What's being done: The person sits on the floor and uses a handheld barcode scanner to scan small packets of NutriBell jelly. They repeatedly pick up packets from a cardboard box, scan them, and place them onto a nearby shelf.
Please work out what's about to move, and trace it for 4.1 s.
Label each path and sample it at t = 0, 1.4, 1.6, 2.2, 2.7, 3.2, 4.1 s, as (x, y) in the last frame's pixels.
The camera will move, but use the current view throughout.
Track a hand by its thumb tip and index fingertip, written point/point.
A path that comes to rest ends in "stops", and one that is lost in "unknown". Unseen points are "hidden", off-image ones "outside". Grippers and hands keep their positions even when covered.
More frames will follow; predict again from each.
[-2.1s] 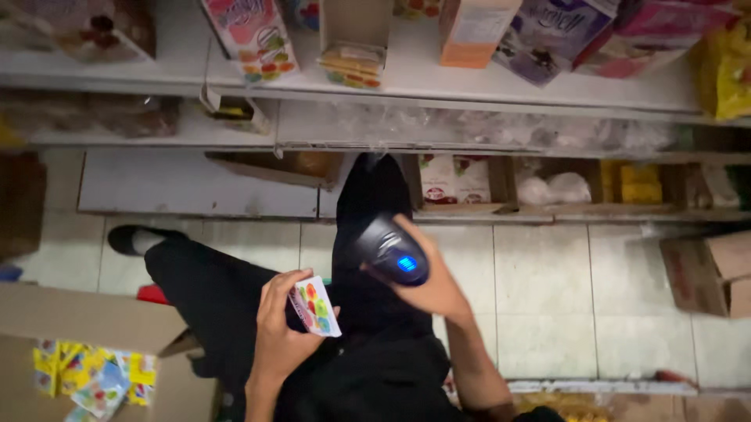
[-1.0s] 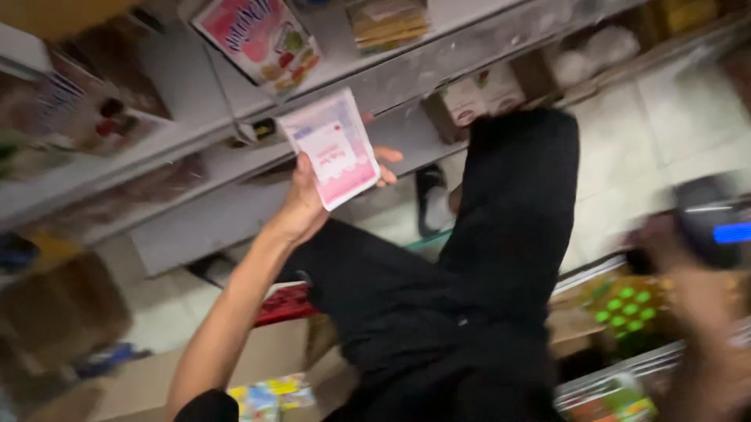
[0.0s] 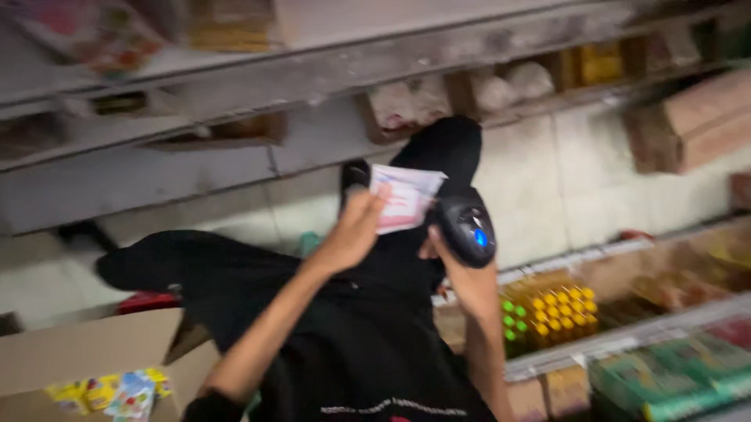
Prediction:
black handheld barcode scanner: (467, 226) (379, 198) (365, 209) (319, 240) (339, 225) (349, 186) (330, 128)
pink and white jelly packet: (404, 198) (329, 195) (323, 204) (291, 157) (309, 157) (299, 171) outside
left hand: (387, 187)/(402, 206) (301, 201)/(302, 186) (298, 199)/(294, 189) (249, 171)/(265, 158) (269, 176)/(281, 158) (258, 179)/(277, 167) outside
right hand: (429, 230)/(430, 231) (348, 215)/(359, 185) (348, 224)/(350, 187) (326, 258)/(324, 231) (345, 244)/(343, 217) (317, 201)/(326, 163) (291, 154)/(292, 148)

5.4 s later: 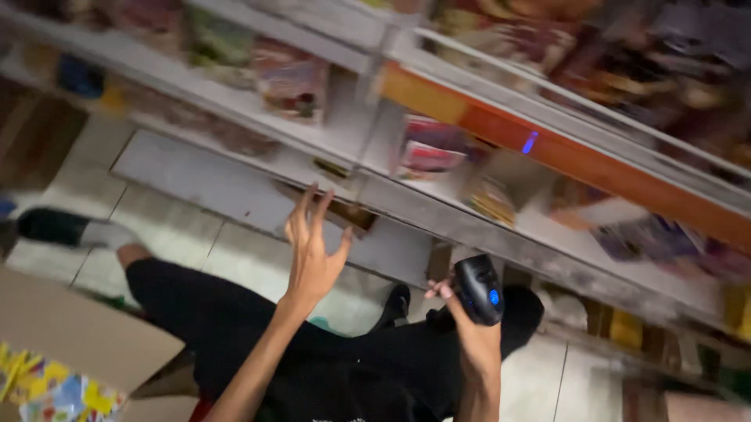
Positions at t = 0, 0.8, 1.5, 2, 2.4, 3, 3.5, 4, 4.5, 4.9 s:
black handheld barcode scanner: (479, 288) outside outside (249, 419) (275, 391) (354, 365) (551, 392) outside outside outside
pink and white jelly packet: hidden hidden hidden (145, 409) (164, 400) (195, 400) (508, 408) outside outside (597, 398)
left hand: (350, 229)/(332, 187) (80, 411)/(63, 402) (128, 361)/(125, 358) (129, 387)/(124, 383) (160, 386)/(158, 377) (211, 397)/(199, 371) (514, 398)/(509, 379) (569, 421)/(577, 411) outside/(617, 403) (558, 366)/(554, 348)
right hand: (440, 290)/(445, 280) outside outside outside/(234, 416) (277, 417)/(265, 389) (341, 396)/(328, 346) (514, 402)/(531, 375) outside outside outside

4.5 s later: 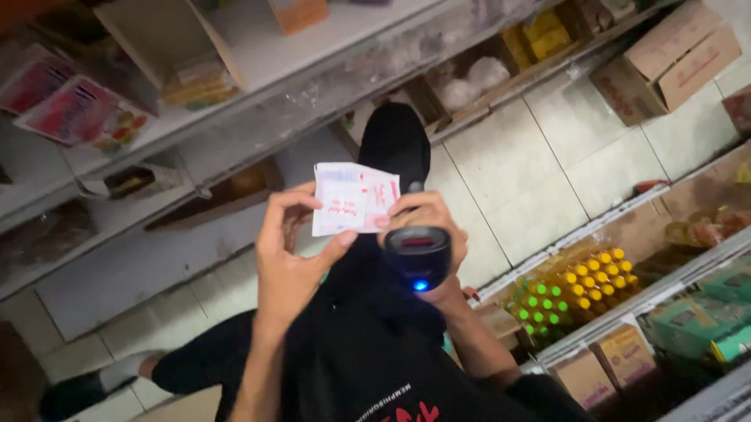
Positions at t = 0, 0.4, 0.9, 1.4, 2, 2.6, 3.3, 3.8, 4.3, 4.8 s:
black handheld barcode scanner: (417, 257) (351, 269) (320, 266) (296, 292) (255, 318) (281, 281) (346, 321) (274, 389) (255, 380) (288, 278)
pink and white jelly packet: (354, 199) (326, 206) (293, 225) (264, 236) (216, 252) (242, 301) (303, 345) (199, 391) (189, 332) (225, 292)
left hand: (355, 237)/(319, 200) (292, 212)/(289, 197) (266, 230)/(279, 227) (241, 248)/(251, 239) (200, 269)/(205, 252) (252, 306)/(224, 272) (291, 343)/(267, 311) (174, 383)/(153, 367) (170, 329)/(155, 315) (198, 277)/(180, 258)
right hand: (377, 237)/(393, 227) (337, 258)/(345, 239) (310, 276)/(307, 241) (288, 314)/(282, 284) (256, 339)/(252, 317) (273, 301)/(260, 262) (323, 354)/(329, 326) (249, 415)/(261, 383) (228, 409)/(242, 371) (259, 296)/(269, 277)

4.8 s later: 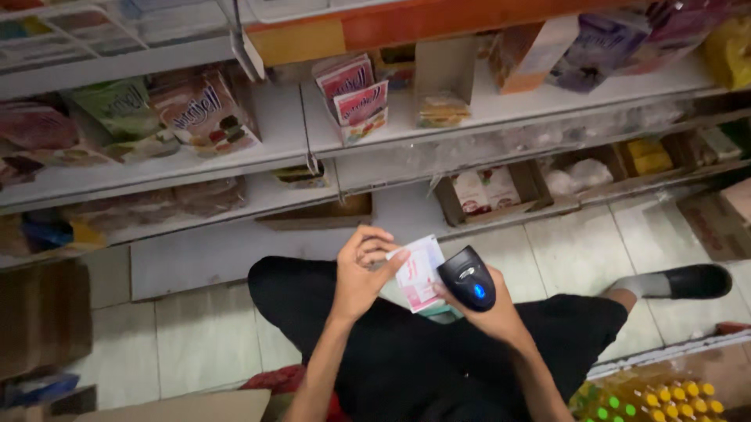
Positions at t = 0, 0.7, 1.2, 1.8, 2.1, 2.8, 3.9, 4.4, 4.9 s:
black handheld barcode scanner: (467, 279) (470, 221) (488, 200) (524, 196) (516, 203) (414, 262) outside outside outside
pink and white jelly packet: (419, 273) (410, 212) (371, 91) (399, 97) (392, 104) hidden hidden hidden hidden
pink and white jelly packet: hidden hidden hidden hidden hidden hidden outside outside (198, 420)
left hand: (406, 253)/(391, 234) (394, 255)/(406, 241) (345, 114)/(350, 91) (382, 113)/(386, 92) (384, 101)/(383, 82) (234, 365)/(211, 358) outside outside outside
right hand: (436, 287)/(446, 274) (431, 237)/(437, 217) (447, 210)/(449, 199) (478, 208)/(485, 191) (470, 216)/(480, 201) (405, 267)/(384, 295) outside outside outside

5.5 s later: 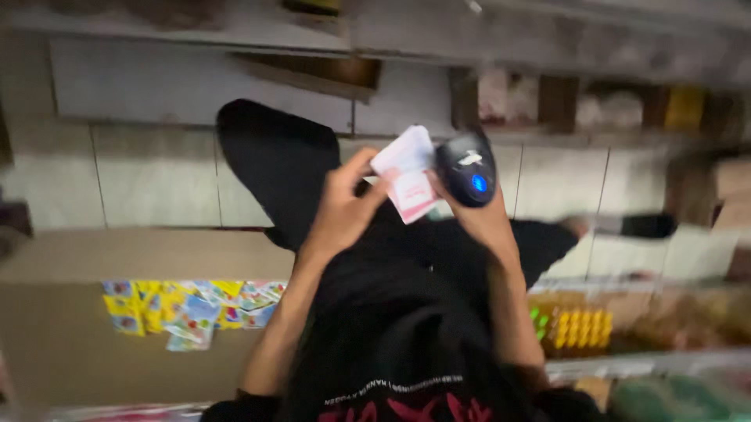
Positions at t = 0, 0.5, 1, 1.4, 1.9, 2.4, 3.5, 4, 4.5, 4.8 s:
black handheld barcode scanner: (466, 169) (462, 179) (434, 222) (454, 213) (465, 206) (482, 200) (525, 241) (578, 186) (606, 143) (673, 146)
pink and white jelly packet: (407, 173) (401, 190) (410, 163) (412, 166) (408, 169) (414, 196) (442, 191) (480, 126) outside outside
left hand: (390, 175)/(389, 167) (403, 172)/(399, 168) (415, 160)/(408, 159) (417, 166)/(409, 164) (412, 168)/(406, 167) (421, 179)/(410, 182) (442, 214)/(440, 173) (501, 201)/(540, 191) outside outside
right hand: (435, 185)/(449, 164) (459, 194)/(473, 169) (452, 244)/(452, 213) (460, 232)/(464, 198) (472, 222)/(478, 205) (472, 215)/(487, 184) (479, 238)/(494, 228) (530, 184)/(546, 177) (560, 149)/(556, 132) (613, 139)/(617, 127)

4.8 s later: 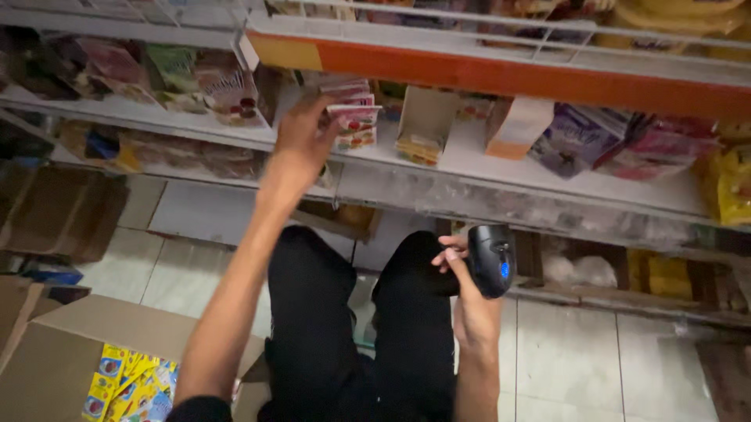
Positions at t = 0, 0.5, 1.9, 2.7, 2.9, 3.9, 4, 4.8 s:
black handheld barcode scanner: (490, 260) (479, 291) (480, 324) (363, 305) (345, 303) (275, 322) (262, 334) outside
pink and white jelly packet: (353, 113) (353, 124) (324, 128) (324, 128) (324, 128) hidden hidden hidden
left hand: (339, 123)/(336, 100) (338, 130)/(347, 96) (340, 307)/(345, 287) (236, 345)/(231, 331) (236, 340)/(235, 330) (174, 338)/(170, 331) (137, 367)/(130, 362) (196, 418)/(166, 419)
right hand: (449, 253)/(452, 246) (433, 283)/(438, 271) (455, 339)/(462, 307) (352, 326)/(355, 297) (339, 318)/(337, 285) (249, 353)/(248, 331) (238, 366)/(239, 346) outside

